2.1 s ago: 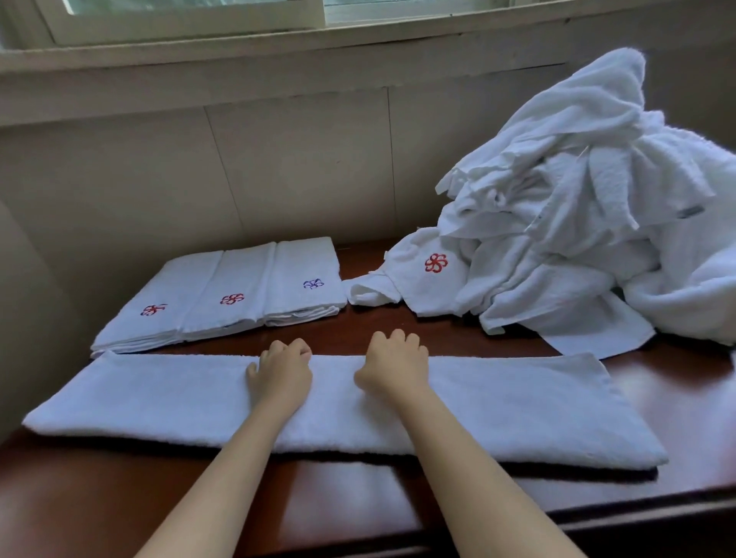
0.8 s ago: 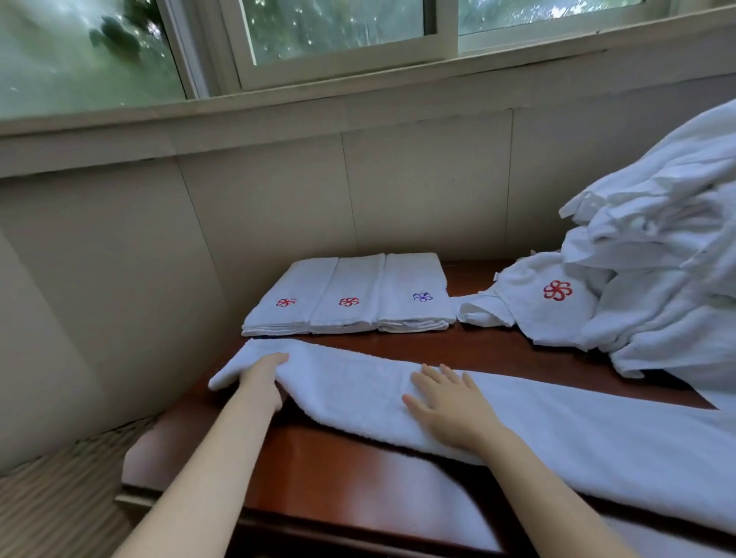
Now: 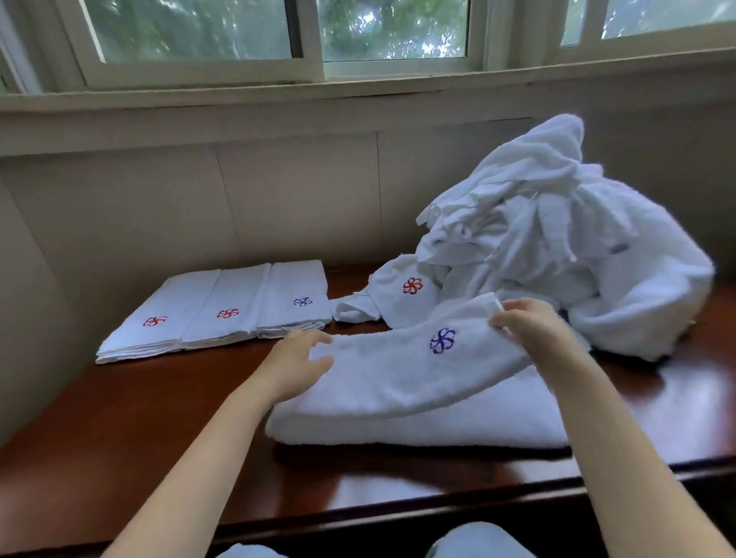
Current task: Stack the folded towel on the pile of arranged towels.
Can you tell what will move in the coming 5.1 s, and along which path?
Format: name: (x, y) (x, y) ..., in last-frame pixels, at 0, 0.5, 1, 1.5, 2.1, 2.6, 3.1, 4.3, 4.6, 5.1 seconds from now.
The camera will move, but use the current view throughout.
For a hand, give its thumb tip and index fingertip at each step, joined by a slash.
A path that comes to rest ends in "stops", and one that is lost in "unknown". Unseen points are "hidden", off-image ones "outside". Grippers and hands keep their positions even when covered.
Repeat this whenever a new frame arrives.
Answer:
white towel with purple flower: (420, 385) (421, 400) (377, 395) (375, 423) (343, 438) (202, 297) (193, 304) (195, 309) (180, 299) (180, 299)
left hand: (333, 353)/(335, 335) (342, 377)/(296, 368) (267, 351)/(237, 340) (320, 371)/(290, 342) (318, 397)/(317, 357) (114, 223)/(96, 211) (139, 305)/(143, 308) (158, 349)/(153, 311) (197, 341)/(208, 317) (414, 280)/(417, 266)
right hand: (494, 329)/(488, 329) (549, 395)/(540, 390) (379, 403)/(386, 375) (382, 394)/(389, 367) (356, 392)/(356, 353) (188, 233)/(205, 206) (187, 291)/(193, 295) (164, 329)/(166, 310) (238, 354)/(224, 329) (523, 238)/(522, 215)

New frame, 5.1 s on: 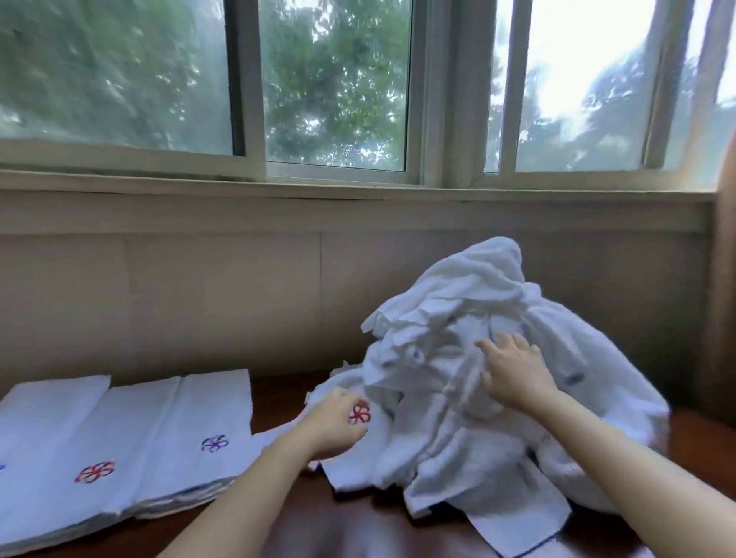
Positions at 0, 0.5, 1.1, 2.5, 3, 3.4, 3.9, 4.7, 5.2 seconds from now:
white towel with red flower: (460, 282) (485, 284) (487, 431) (51, 540) (163, 489) outside outside outside outside
left hand: (364, 422)/(366, 398) (463, 324)/(463, 275) (414, 488)/(407, 471) outside outside outside outside outside outside
right hand: (482, 368)/(477, 339) (510, 305)/(503, 312) (480, 487)/(484, 485) (382, 278)/(360, 270) (313, 285)/(345, 233) (312, 540)/(322, 499) (326, 524)/(331, 499) (299, 485)/(306, 467) (314, 464)/(316, 457)

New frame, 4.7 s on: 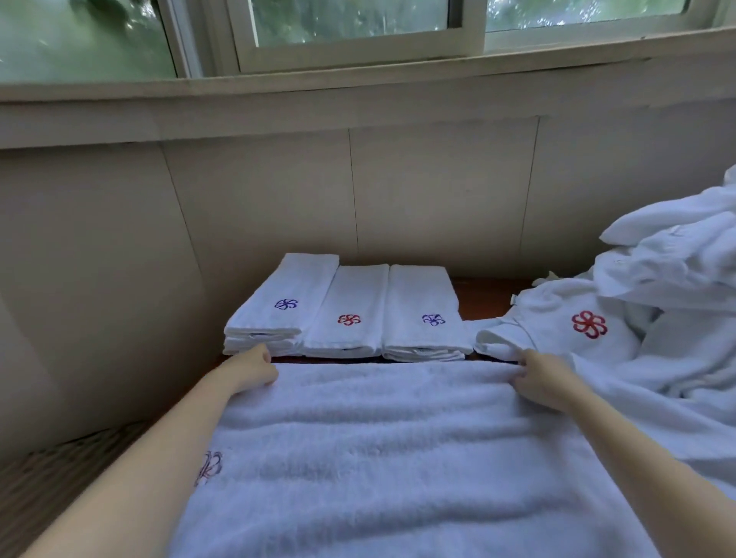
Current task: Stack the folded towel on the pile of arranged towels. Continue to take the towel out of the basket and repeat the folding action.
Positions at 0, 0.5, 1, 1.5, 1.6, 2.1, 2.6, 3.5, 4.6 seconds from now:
white towel with red flower: (403, 454) (399, 459) (421, 476) (456, 498) (454, 495) (471, 473) (494, 473) (497, 496) (447, 470)
left hand: (264, 378)/(267, 373) (231, 346)/(238, 342) (188, 431)/(206, 423) (284, 447)/(288, 411) (365, 445)/(369, 410) (531, 439)/(533, 402) (539, 458)/(560, 419) (570, 504)/(559, 445) (230, 401)/(226, 379)
right hand: (516, 374)/(519, 361) (536, 359)/(538, 353) (599, 453)/(595, 441) (628, 480)/(616, 416) (625, 477)/(638, 433) (672, 421)/(681, 419) outside outside (503, 423)/(510, 389)

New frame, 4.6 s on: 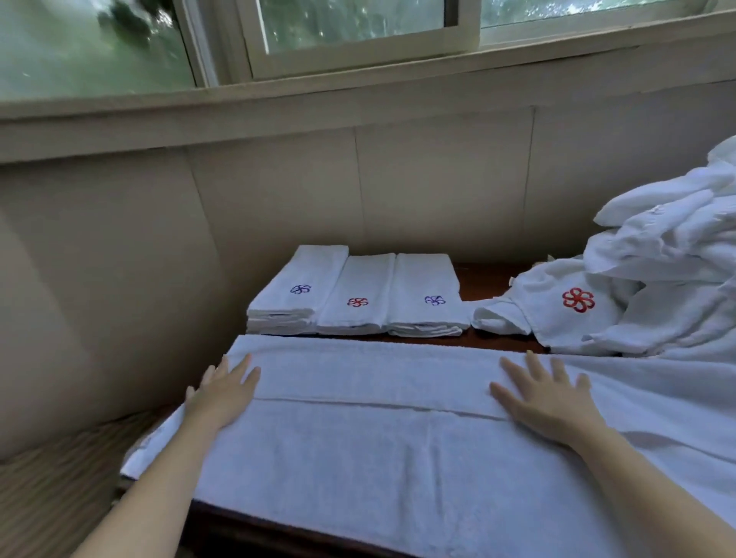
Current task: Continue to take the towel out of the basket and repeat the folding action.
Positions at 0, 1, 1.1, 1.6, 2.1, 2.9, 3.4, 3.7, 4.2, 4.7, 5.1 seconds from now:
white towel with red flower: (443, 426) (429, 427) (433, 426) (427, 427) (420, 438) (403, 383) (414, 386) (415, 393) (444, 413) (453, 416) (477, 419)
left hand: (252, 369)/(248, 352) (203, 368)/(199, 354) (221, 358)/(217, 344) (229, 351)/(222, 342) (223, 517)/(226, 460) (201, 354)/(198, 363) (314, 351)/(317, 341) (391, 357)/(384, 350) (439, 377)/(425, 354) (459, 385)/(441, 359) (294, 383)/(247, 374)
right hand: (491, 383)/(500, 356) (409, 398)/(406, 382) (407, 401)/(407, 378) (404, 398)/(404, 378) (306, 532)/(310, 472) (416, 340)/(432, 344) (428, 344)/(451, 339) (607, 390)/(610, 385) outside (623, 412)/(612, 386) (433, 400)/(447, 370)

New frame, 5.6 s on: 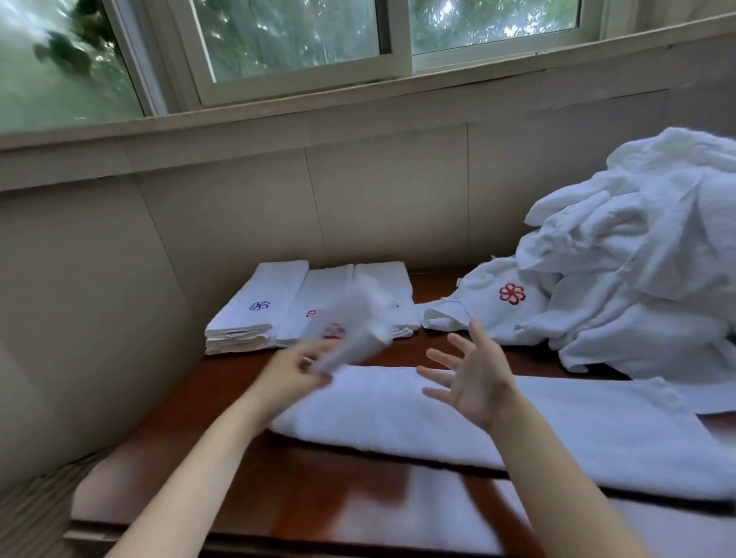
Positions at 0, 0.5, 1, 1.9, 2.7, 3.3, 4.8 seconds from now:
white towel with red flower: (431, 408) (473, 393) (508, 412) (486, 408) (465, 422) (462, 439) (332, 305)
left hand: (330, 377)/(343, 344) (393, 368)/(403, 349) (426, 380)/(383, 366) (405, 388)/(401, 404) (427, 415)/(421, 383) (416, 378)/(418, 348) (281, 318)/(287, 323)
right hand: (460, 320)/(438, 334) (550, 347)/(562, 315) (688, 417)/(662, 399) (602, 418)/(592, 389) (501, 411)/(505, 382) (464, 376)/(451, 339) (328, 309)/(342, 316)

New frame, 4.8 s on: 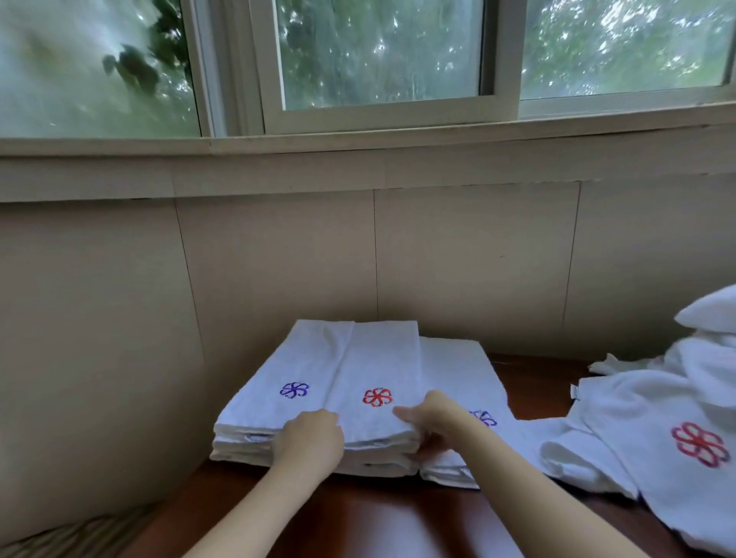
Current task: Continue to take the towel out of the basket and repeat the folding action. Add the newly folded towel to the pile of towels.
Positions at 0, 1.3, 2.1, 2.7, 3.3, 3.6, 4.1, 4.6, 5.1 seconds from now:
left hand: (328, 421)/(332, 426) outside outside outside outside outside outside outside/(133, 543) outside
right hand: (393, 413)/(411, 425) outside outside outside outside outside outside/(599, 553) outside outside

